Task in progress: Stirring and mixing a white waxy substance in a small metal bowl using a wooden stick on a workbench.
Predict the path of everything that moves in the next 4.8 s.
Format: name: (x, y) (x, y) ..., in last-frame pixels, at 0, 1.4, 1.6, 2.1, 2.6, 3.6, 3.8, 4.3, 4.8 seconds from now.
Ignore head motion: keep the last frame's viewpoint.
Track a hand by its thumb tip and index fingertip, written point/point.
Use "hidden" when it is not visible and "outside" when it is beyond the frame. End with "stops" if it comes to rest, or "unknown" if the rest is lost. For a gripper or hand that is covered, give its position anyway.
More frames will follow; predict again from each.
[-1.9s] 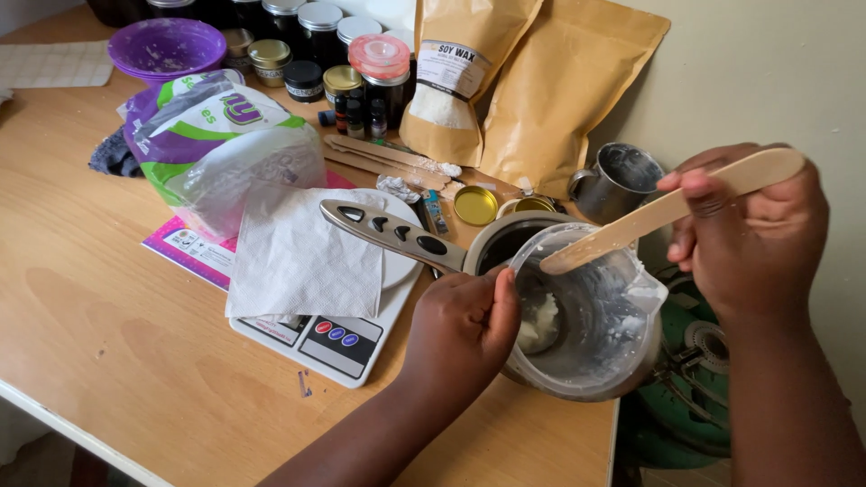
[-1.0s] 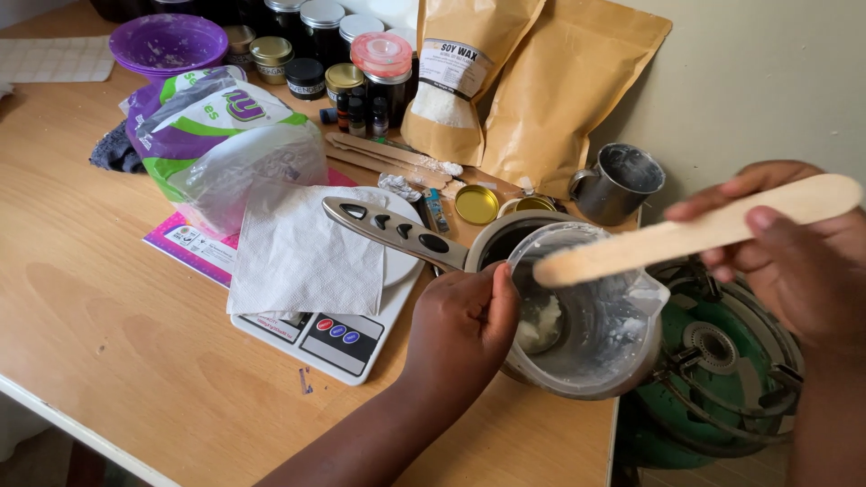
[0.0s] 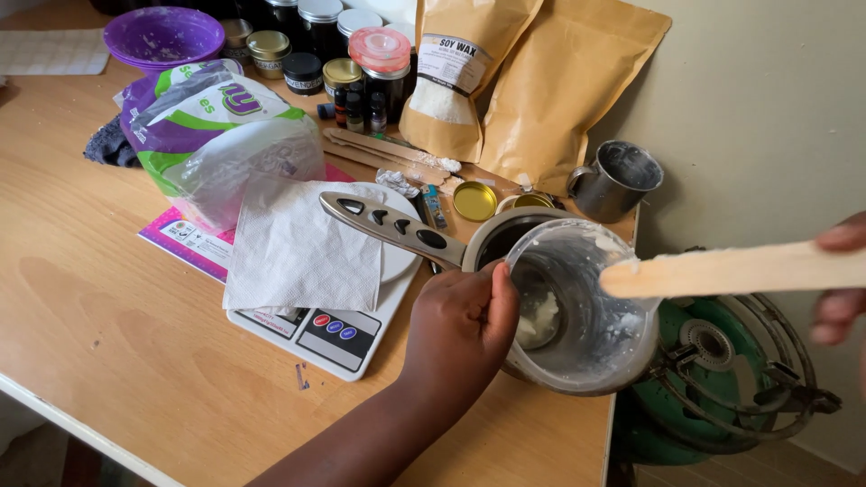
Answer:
wooden stirring stick: (751, 271) (600, 352) (619, 339) (598, 336) (600, 309) (642, 332) (643, 307) (610, 315) (627, 307)
right hand: outside/(808, 257) (641, 362)/(621, 349) (649, 354)/(631, 339) (635, 345)/(603, 333) (635, 329)/(611, 313) (701, 320)/(672, 324) (673, 311)/(672, 300) (648, 315)/(633, 312) (640, 329)/(629, 321)

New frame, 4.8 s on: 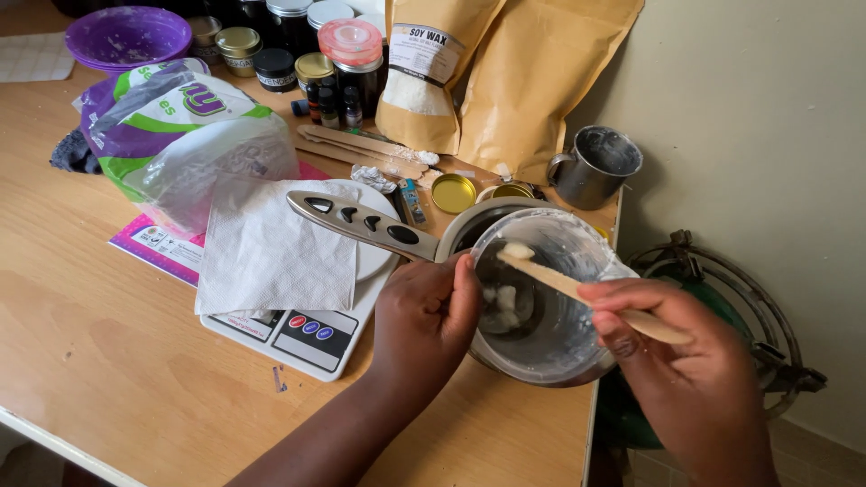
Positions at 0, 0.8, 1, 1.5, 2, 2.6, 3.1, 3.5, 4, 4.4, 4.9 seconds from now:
wooden stirring stick: (593, 296) (523, 322) (574, 336) (573, 297) (601, 301) (590, 299) (584, 323) (560, 317) (556, 308) (590, 305) (611, 293)
left hand: (467, 262)/(445, 318) (466, 260)/(445, 318) (469, 266)/(448, 322) (468, 269)/(448, 325) (467, 269)/(449, 324) (467, 269)/(445, 325) (469, 270)/(450, 325) (469, 272)/(461, 322) (471, 272)/(463, 321) (471, 271)/(453, 325) (472, 271)/(454, 323)
right hand: (605, 318)/(595, 310) (546, 348)/(534, 364) (606, 357)/(582, 342) (613, 332)/(576, 303) (619, 307)/(601, 289) (608, 312)/(589, 288) (614, 316)/(586, 303) (586, 314)/(555, 305) (577, 322)/(550, 299) (603, 318)/(585, 292) (660, 291)/(626, 281)

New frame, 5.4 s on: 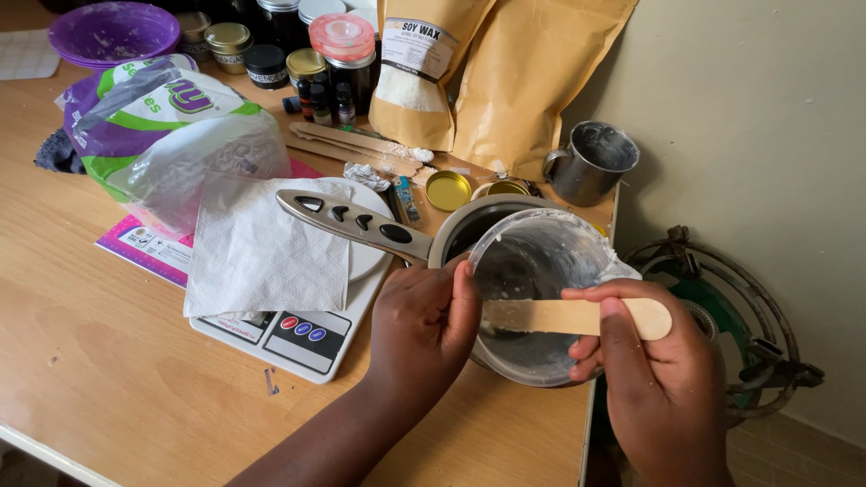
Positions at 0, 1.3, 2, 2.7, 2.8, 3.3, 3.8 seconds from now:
wooden stirring stick: (575, 317) (529, 308) (578, 255) (629, 303) (599, 316) (612, 321) (612, 325)
right hand: (613, 302)/(585, 304) (569, 340)/(533, 324) (601, 257)/(589, 252) (644, 320)/(653, 311) (613, 328)/(621, 321) (620, 333)/(631, 326) (622, 325)/(631, 323)

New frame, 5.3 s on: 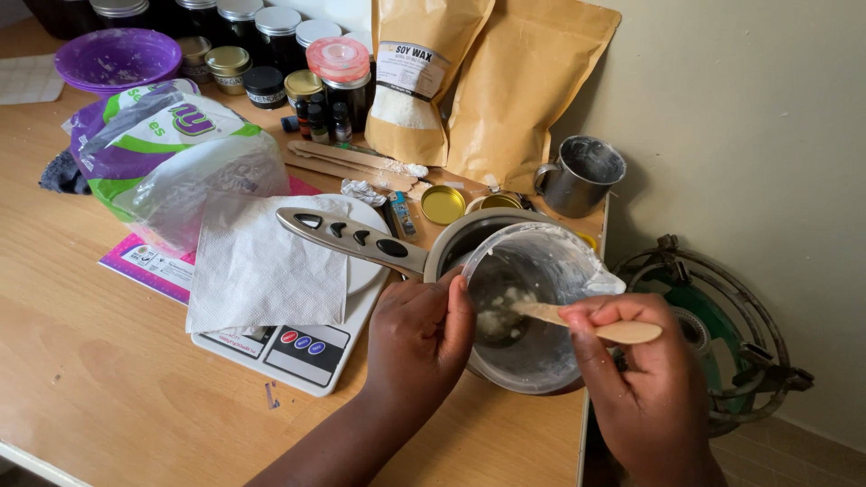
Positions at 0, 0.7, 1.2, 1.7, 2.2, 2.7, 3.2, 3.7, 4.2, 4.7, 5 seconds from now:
wooden stirring stick: (585, 322) (560, 344) (580, 322) (572, 337) (562, 336) (593, 312) (568, 334) (583, 310) (588, 329) (569, 319) (593, 310)
left hand: (460, 284)/(443, 335) (460, 285)/(448, 334) (461, 287)/(460, 321) (462, 289)/(470, 298) (463, 288)/(467, 314) (463, 288)/(470, 303) (462, 288)/(473, 288) (464, 288)/(464, 318) (447, 276)/(444, 322) (459, 284)/(442, 333) (461, 286)/(447, 331)
right hand: (571, 331)/(584, 327) (572, 352)/(575, 348) (573, 339)/(592, 319) (606, 340)/(605, 340) (593, 344)/(592, 347) (609, 331)/(611, 331) (603, 339)/(599, 348) (602, 332)/(605, 329) (610, 329)/(613, 338) (592, 334)/(598, 342) (604, 325)/(615, 323)

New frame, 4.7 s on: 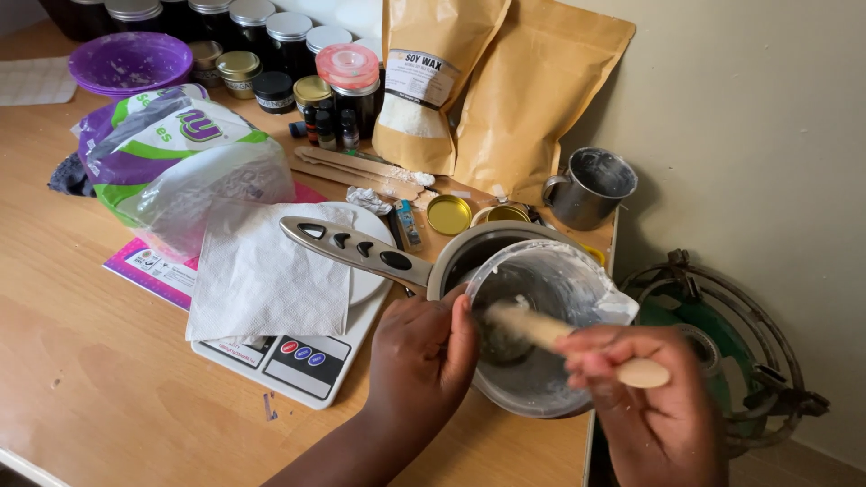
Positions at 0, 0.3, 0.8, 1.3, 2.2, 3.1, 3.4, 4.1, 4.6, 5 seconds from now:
wooden stirring stick: (576, 344) (602, 336) (577, 355) (630, 332) (598, 333) (595, 343) (569, 358) (569, 326) (575, 329) (587, 337)
left hand: (463, 303)/(444, 354) (466, 305)/(450, 352) (465, 305)/(460, 345) (467, 306)/(452, 353) (467, 307)/(465, 342) (466, 307)/(460, 348) (467, 306)/(452, 356) (468, 307)/(455, 351) (467, 309)/(461, 345) (467, 309)/(463, 345)
right hand: (601, 361)/(606, 369) (614, 352)/(625, 350) (606, 355)/(603, 348) (650, 340)/(664, 338) (607, 355)/(622, 355) (602, 349)/(620, 348) (583, 368)/(587, 353) (576, 360)/(582, 352) (587, 359)/(597, 355) (606, 364)/(612, 358)

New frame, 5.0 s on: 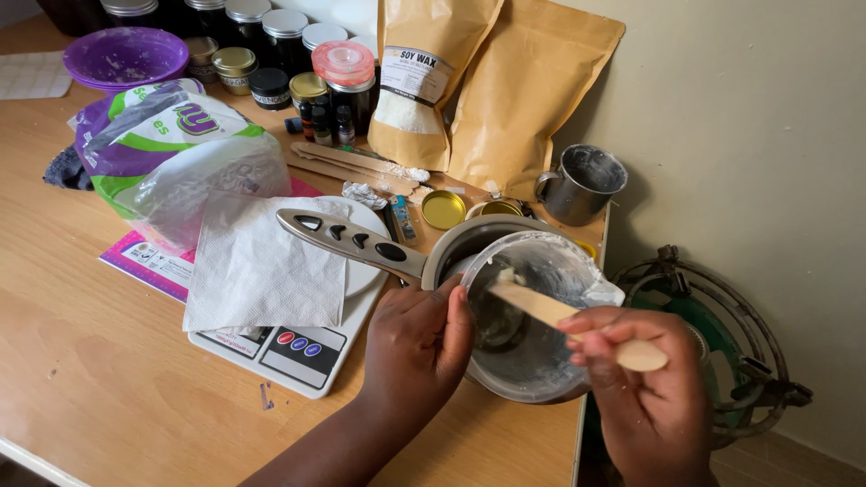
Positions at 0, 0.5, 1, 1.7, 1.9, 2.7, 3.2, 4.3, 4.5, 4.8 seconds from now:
wooden stirring stick: (575, 322) (607, 328) (598, 326) (594, 333) (573, 331) (598, 325) (588, 328) (544, 248) (518, 377) (592, 324)
left hand: (460, 295)/(456, 331) (460, 294)/(452, 336) (459, 293)/(456, 334) (460, 293)/(468, 315) (460, 293)/(463, 318) (462, 296)/(464, 323) (460, 294)/(458, 330) (453, 286)/(432, 341) stops
right hand: (593, 347)/(599, 341) (635, 327)/(629, 321) (633, 331)/(619, 317) (632, 345)/(625, 332) (616, 330)/(600, 322) (642, 338)/(631, 333) (639, 325)/(629, 321) (566, 244)/(550, 246) (532, 416)/(538, 405) (595, 342)/(596, 325)

